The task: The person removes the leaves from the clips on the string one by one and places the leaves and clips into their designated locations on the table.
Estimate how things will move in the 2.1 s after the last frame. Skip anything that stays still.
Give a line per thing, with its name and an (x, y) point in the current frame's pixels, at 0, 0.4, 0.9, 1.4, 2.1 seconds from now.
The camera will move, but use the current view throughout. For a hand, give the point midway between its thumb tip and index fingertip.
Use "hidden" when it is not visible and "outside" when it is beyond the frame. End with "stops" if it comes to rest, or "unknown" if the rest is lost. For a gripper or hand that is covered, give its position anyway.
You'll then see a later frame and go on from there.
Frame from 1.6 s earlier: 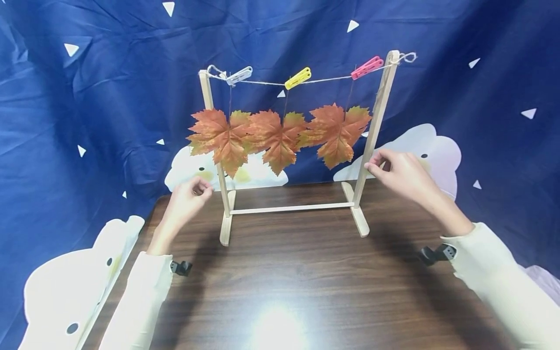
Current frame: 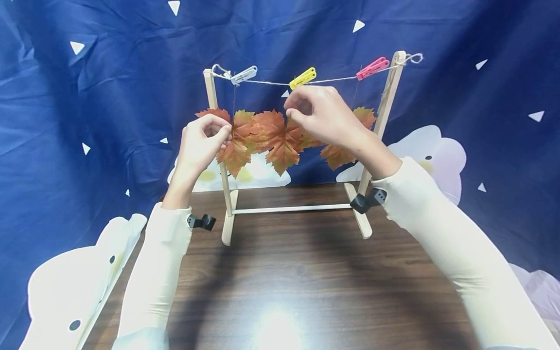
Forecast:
left hand: (236, 127) (238, 117) (236, 100) (239, 88) (243, 89)
right hand: (294, 110) (282, 93) (266, 70) (256, 67) (252, 71)

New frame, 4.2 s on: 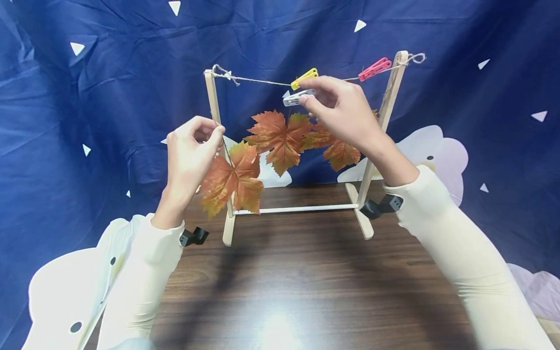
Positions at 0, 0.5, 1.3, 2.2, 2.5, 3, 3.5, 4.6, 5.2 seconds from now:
orange maple leaf: (232, 179) (257, 188) (284, 205) (295, 218) (299, 219) (302, 229) (302, 236) stops
pale blue clothespin: (297, 98) (338, 115) (372, 141) (388, 166) (390, 175) (390, 186) (384, 193) (384, 200) (382, 202)
left hand: (226, 128) (241, 143) (261, 168) (264, 193) (264, 200) (269, 215) (271, 227) (270, 244) (266, 229)
right hand: (306, 92) (343, 113) (380, 146) (394, 168) (396, 177) (394, 187) (391, 195) (391, 200) (390, 184)

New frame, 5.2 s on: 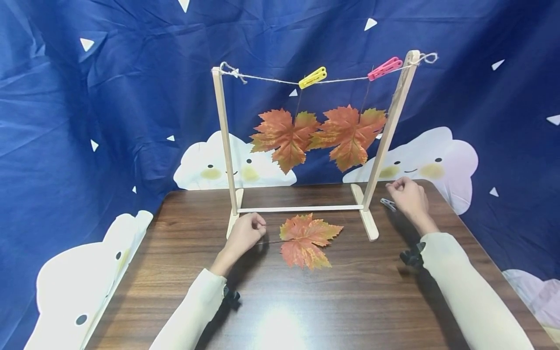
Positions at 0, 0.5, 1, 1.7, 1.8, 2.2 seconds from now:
left hand: (270, 228) (268, 207) (272, 176) (286, 133) (288, 128) (296, 112)
right hand: (396, 185) (401, 167) (392, 143) (349, 114) (344, 110) (336, 84)

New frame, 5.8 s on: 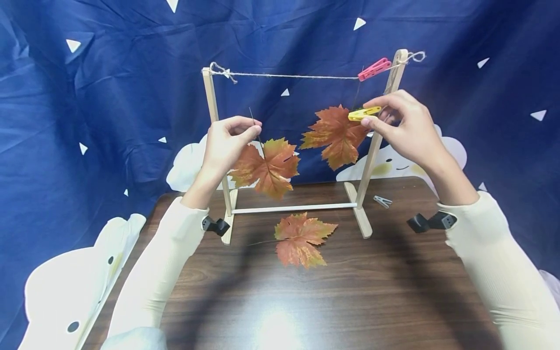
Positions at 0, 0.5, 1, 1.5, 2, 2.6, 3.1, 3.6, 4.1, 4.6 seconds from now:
orange maple leaf: (267, 167) (273, 190) (289, 206) (301, 220) (306, 227) (305, 232) (307, 236) stops
yellow clothespin: (364, 114) (382, 139) (387, 164) (382, 186) (378, 199) (375, 204) (376, 207) (371, 207) (375, 209) (375, 209)
left hand: (267, 127) (263, 149) (264, 174) (270, 197) (276, 212) (276, 224) (273, 232) (266, 222) (267, 205) (273, 189)
right hand: (370, 114) (385, 139) (391, 165) (387, 188) (382, 201) (380, 205) (381, 208) (381, 204) (388, 182) (394, 160)

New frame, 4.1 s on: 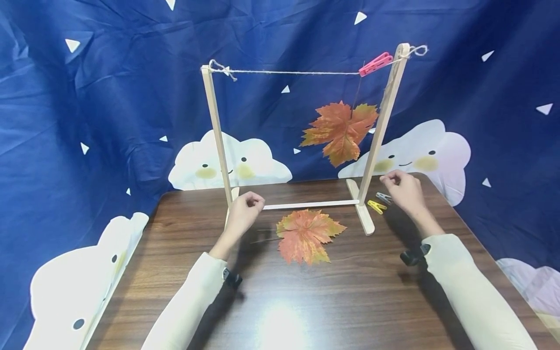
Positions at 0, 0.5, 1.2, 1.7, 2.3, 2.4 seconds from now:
left hand: (268, 203) (274, 187) (290, 166) (305, 152) (325, 132) (328, 129)
right hand: (390, 178) (396, 157) (398, 137) (397, 122) (392, 104) (392, 100)

